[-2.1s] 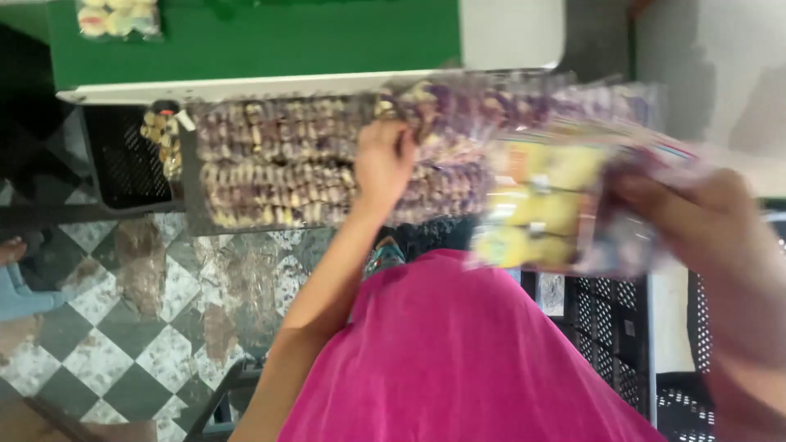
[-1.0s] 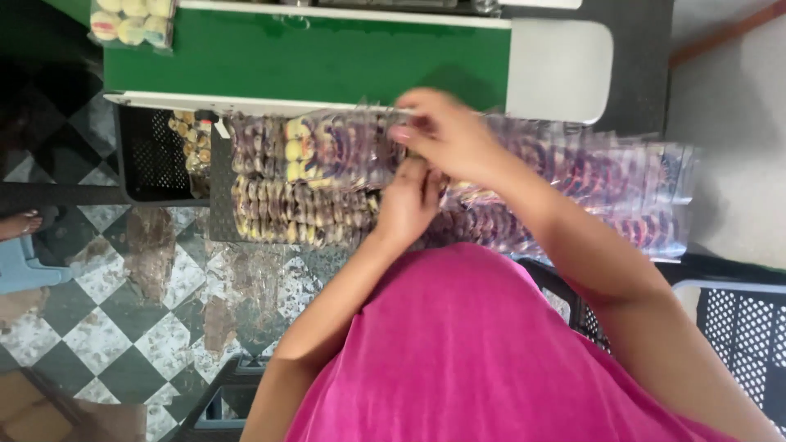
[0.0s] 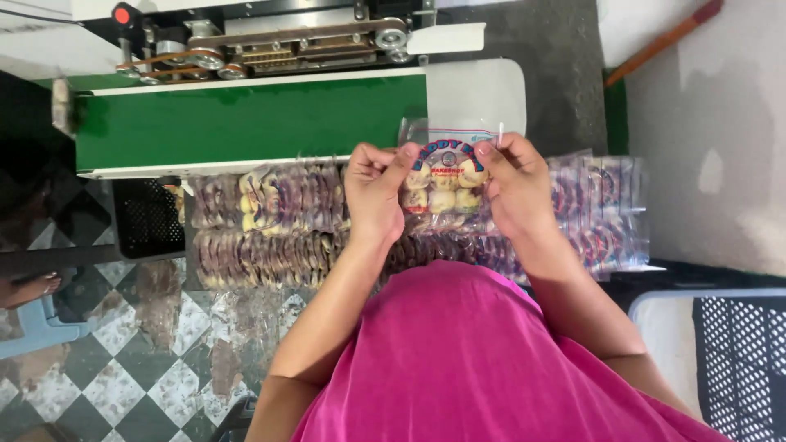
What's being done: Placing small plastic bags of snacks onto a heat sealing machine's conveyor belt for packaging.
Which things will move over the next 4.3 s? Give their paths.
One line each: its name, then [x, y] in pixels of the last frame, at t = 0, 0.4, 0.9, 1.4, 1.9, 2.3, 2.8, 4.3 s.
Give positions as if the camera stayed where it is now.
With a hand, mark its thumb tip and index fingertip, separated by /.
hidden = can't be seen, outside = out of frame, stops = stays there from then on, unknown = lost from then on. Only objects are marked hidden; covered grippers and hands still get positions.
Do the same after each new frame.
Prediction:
clear bag of round snacks: [445, 172] [439, 106] [443, 67] [409, 57] [218, 74] stops
clear bag of round snacks: hidden hidden hidden hidden hidden [241, 208] [235, 206] [442, 66]
left hand: [415, 143]/[396, 163] [397, 118]/[403, 97] [416, 55]/[401, 62] [262, 111]/[268, 105] [259, 175]/[269, 156] [265, 163]/[260, 165] [261, 167]/[258, 168] [404, 95]/[408, 85]
right hand: [480, 144]/[488, 149] [466, 112]/[467, 95] [489, 42]/[488, 48] [448, 36]/[452, 41] [445, 116]/[442, 118] [435, 178]/[431, 173] [424, 189]/[418, 184] [471, 81]/[468, 72]

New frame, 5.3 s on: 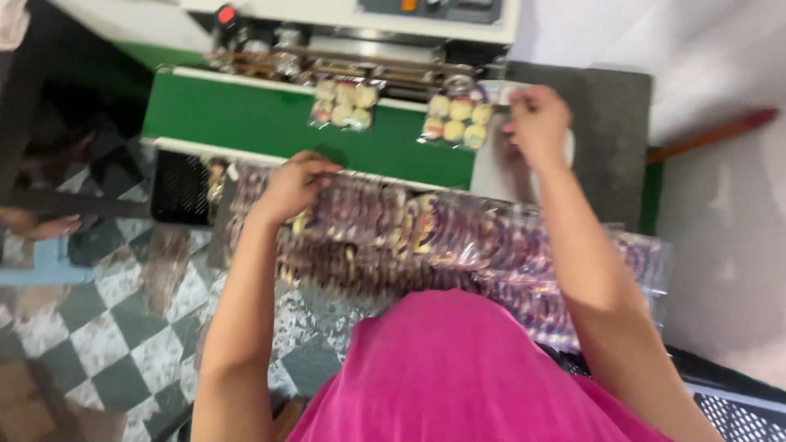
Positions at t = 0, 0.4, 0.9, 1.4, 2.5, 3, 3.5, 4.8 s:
clear bag of round snacks: hidden [301, 210] [441, 232] [505, 210] [495, 105] [438, 109] stops
clear bag of round snacks: hidden hidden hidden hidden hidden [311, 206] [341, 257] [542, 106]
left hand: [328, 181]/[338, 171] [316, 179]/[315, 176] [427, 158]/[416, 154] [450, 161]/[432, 165] [438, 117]/[432, 101] [335, 187]/[341, 176] [369, 199]/[368, 196] [468, 129]/[472, 123]
right hand: [514, 98]/[513, 100] [489, 221]/[479, 218] [484, 172]/[483, 177] [524, 172]/[526, 166] [521, 90]/[523, 97] [500, 118]/[500, 121] [393, 289]/[402, 211] [533, 134]/[537, 131]

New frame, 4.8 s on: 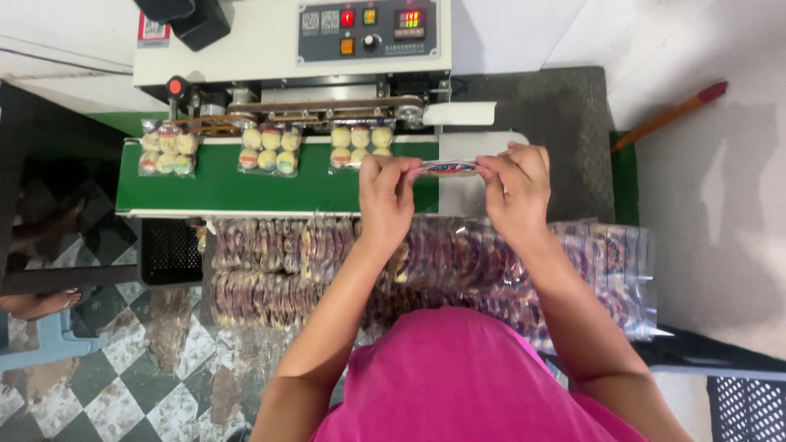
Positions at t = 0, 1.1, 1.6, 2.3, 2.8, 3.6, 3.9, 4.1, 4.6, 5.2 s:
clear bag of round snacks: [445, 169] [406, 175] [461, 190] [425, 144] [363, 168] stops
clear bag of round snacks: hidden hidden hidden hidden [305, 254] [401, 247] [422, 238] [429, 212] [459, 159] [417, 140]
left hand: [416, 168]/[419, 162] [349, 206]/[344, 188] [452, 144]/[440, 159] [318, 188]/[323, 178] [309, 226]/[309, 220] [370, 213]/[364, 222] [388, 218]/[387, 206] [401, 211]/[398, 189] [428, 132]/[414, 137] [312, 222]/[327, 212]
right hand: [478, 164]/[480, 160] [493, 122]/[490, 127] [492, 145]/[492, 152] [457, 110]/[463, 115] [457, 145]/[458, 153] [439, 212]/[443, 211] [471, 211]/[458, 208] [458, 215]/[462, 193] [496, 126]/[494, 131] [455, 110]/[459, 117]

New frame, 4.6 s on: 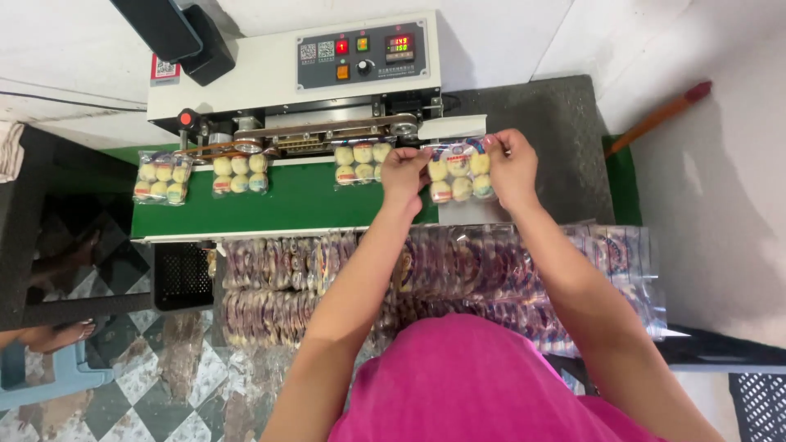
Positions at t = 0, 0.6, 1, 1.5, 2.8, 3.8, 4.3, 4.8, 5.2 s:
clear bag of round snacks: [459, 171] [420, 154] [279, 166] stops
clear bag of round snacks: hidden hidden [319, 274] [428, 239] [439, 149] [379, 164] stops
clear bag of round snacks: hidden hidden hidden hidden hidden [310, 330] [407, 301] [463, 186] [447, 137]
left hand: [429, 147]/[416, 152] [322, 239]/[335, 228] [327, 253]/[325, 252] [383, 210]/[366, 210] [388, 166]/[385, 151] [361, 230]/[357, 223] [388, 212]/[402, 204] [427, 174]/[423, 174] [403, 162]/[403, 148]
right hand: [493, 137]/[492, 142] [453, 125]/[457, 131] [453, 229]/[443, 226] [464, 197]/[465, 203] [466, 116]/[468, 122] [408, 303]/[410, 240] [477, 205]/[464, 198] [496, 166]/[498, 170] [472, 118]/[473, 123]

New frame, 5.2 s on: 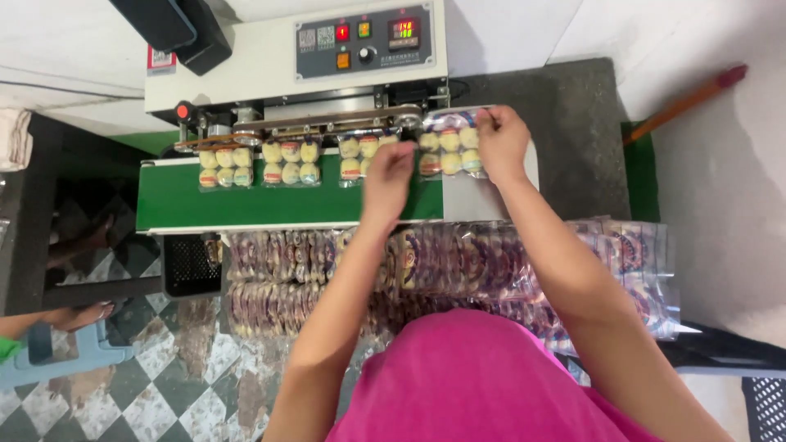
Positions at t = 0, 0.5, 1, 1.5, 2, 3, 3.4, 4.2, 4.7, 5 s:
clear bag of round snacks: [451, 146] [305, 173] stops
clear bag of round snacks: hidden [316, 278] [357, 375] [406, 285] [463, 172] [367, 183] stops
clear bag of round snacks: hidden hidden hidden hidden hidden [347, 267] [346, 268] [390, 262] [417, 193] [439, 149]
left hand: [408, 161]/[408, 147] [350, 236]/[350, 236] [394, 238]/[371, 232] [407, 215]/[407, 193] [434, 135]/[416, 139] [370, 248]/[370, 228] [355, 251]/[352, 237] [376, 204]/[358, 209] [387, 186]/[397, 169] [415, 163]/[414, 160]
right hand: [482, 113]/[483, 117] [458, 169]/[461, 170] [447, 256]/[451, 254] [467, 223]/[472, 199] [500, 126]/[502, 130] [466, 209]/[467, 209] [457, 255]/[454, 252] [445, 197]/[462, 199] [458, 180]/[460, 152] [475, 149]/[475, 147]

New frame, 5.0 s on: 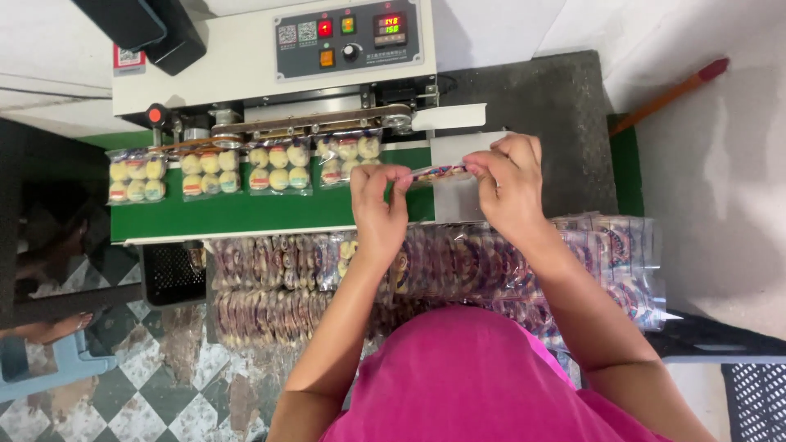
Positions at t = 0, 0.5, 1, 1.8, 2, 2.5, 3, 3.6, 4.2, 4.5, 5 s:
clear bag of round snacks: [438, 174] [445, 155] [364, 186] stops
clear bag of round snacks: hidden hidden [355, 268] [409, 264] [422, 254] [444, 179] [428, 146] [387, 166] stops
clear bag of round snacks: hidden hidden hidden hidden hidden hidden hidden [357, 271] [423, 257] [425, 268] [445, 238]
left hand: [408, 175]/[406, 172] [408, 150]/[394, 145] [359, 255]/[368, 235] [364, 241]/[346, 251] [385, 247]/[387, 236] [414, 167]/[412, 166] [380, 184]/[381, 178] [363, 254]/[360, 251] [388, 251]/[359, 229] [402, 241]/[398, 237] [402, 216]/[405, 213]
right hand: [469, 161]/[469, 159] [477, 115]/[478, 120] [461, 138]/[454, 140] [443, 226]/[452, 232] [462, 220]/[460, 211] [477, 168]/[483, 169] [454, 109]/[459, 115] [457, 239]/[457, 236] [403, 270]/[410, 245] [428, 256]/[430, 239] [481, 216]/[487, 207]

